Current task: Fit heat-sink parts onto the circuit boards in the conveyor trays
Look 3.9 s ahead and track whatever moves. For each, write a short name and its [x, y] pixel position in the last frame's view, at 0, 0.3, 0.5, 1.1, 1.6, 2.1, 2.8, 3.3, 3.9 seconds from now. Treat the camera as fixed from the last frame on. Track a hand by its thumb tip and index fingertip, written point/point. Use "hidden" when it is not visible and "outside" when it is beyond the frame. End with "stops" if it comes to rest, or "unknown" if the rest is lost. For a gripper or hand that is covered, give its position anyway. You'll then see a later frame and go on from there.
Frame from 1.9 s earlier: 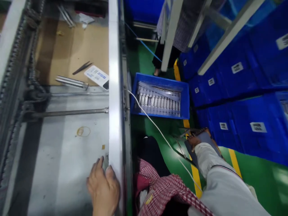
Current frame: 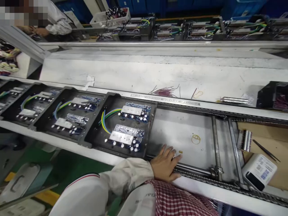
black tray with two circuit boards: [124, 125] [124, 125] [124, 125] [124, 125] [126, 127] [126, 127] [119, 122] stops
small dark blue capacitor: hidden hidden [171, 145] [148, 129] hidden hidden [116, 154] [122, 127] [132, 118]
left hand: [181, 176]/[182, 156] [164, 149]/[163, 138] [158, 146]/[157, 134] [152, 154]/[153, 150] [113, 137]/[117, 134] [100, 145]/[110, 138] [109, 156]/[119, 150] [123, 159]/[124, 155] [134, 161]/[133, 159]

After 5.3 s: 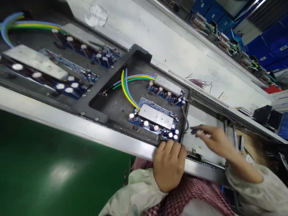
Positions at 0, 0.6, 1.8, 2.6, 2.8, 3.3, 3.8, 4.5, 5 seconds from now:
black tray with two circuit boards: [144, 99] [153, 103] hidden hidden hidden [95, 83] stops
black tray with two circuit boards: hidden hidden outside outside [270, 154] [224, 139] [217, 130] stops
thin purple wire: hidden hidden hidden hidden hidden hidden [191, 79] [218, 97] [212, 109]
thin purple wire: hidden hidden hidden hidden hidden hidden [194, 79] [221, 94] [215, 106]
left hand: [184, 151]/[184, 148] [182, 145]/[181, 151] unknown
right hand: [192, 129]/[189, 126] [179, 144]/[178, 142] outside [284, 162]/[276, 163] outside/[282, 164] [248, 144]/[240, 147] [251, 117]/[241, 119] [230, 99]/[228, 103] [221, 107]/[218, 109]

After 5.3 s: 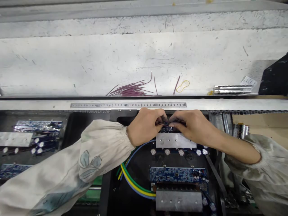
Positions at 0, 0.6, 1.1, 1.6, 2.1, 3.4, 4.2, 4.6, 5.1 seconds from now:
thin purple wire: [160, 125] [163, 134] [163, 135] [166, 157] [170, 189] [169, 177] [179, 182] [179, 183] [169, 182]
left hand: [160, 124]/[165, 123] [159, 124]/[166, 122] [158, 124]/[165, 122] [153, 125]/[161, 122] [165, 190]/[164, 178] [162, 175]/[167, 172] [164, 179]/[173, 172] [163, 178]/[173, 171] outside
right hand: [171, 123]/[169, 124] [171, 125]/[170, 128] [174, 125]/[168, 129] [178, 127]/[172, 132] [176, 186]/[174, 185] [176, 177]/[173, 174] [178, 180]/[174, 181] [177, 179]/[173, 183] [218, 176]/[231, 173]

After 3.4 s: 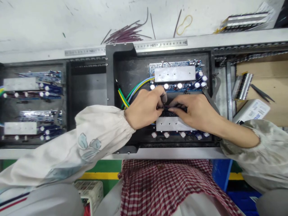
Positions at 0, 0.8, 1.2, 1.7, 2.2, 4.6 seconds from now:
thin purple wire: [166, 108] [174, 108] [174, 109] [165, 108] [165, 108] hidden
left hand: [159, 108]/[164, 103] [161, 109]/[169, 106] [159, 110]/[169, 105] [174, 141]/[176, 132] [177, 135]/[176, 132] outside
right hand: [172, 108]/[169, 108] [173, 107]/[170, 110] [173, 108]/[169, 112] [211, 102]/[224, 100] [205, 126]/[201, 122] outside

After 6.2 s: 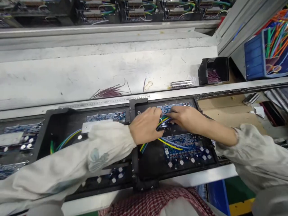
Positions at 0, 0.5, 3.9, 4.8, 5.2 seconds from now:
aluminium heat sink bar: hidden hidden [223, 120] [171, 113] [170, 113]
left hand: [160, 128]/[158, 119] [154, 118]/[156, 119] [157, 117]/[157, 120] [154, 117]/[161, 113] [155, 116]/[162, 111]
right hand: [174, 120]/[171, 118] [167, 116]/[167, 117] [221, 109]/[206, 109] [174, 117]/[169, 109] [174, 116]/[167, 110]

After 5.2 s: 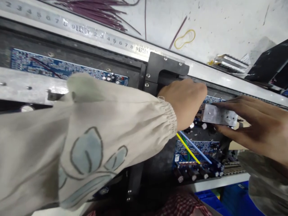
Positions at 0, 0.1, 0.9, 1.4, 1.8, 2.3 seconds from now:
left hand: [182, 107]/[194, 102] [183, 107]/[196, 100] [185, 106]/[198, 97] [186, 106]/[199, 97] [185, 107]/[199, 97] [182, 108]/[194, 104]
right hand: [218, 121]/[216, 108] [218, 122]/[216, 108] [228, 120]/[216, 106] [225, 121]/[213, 101] [224, 120]/[211, 103] [215, 120]/[211, 107]

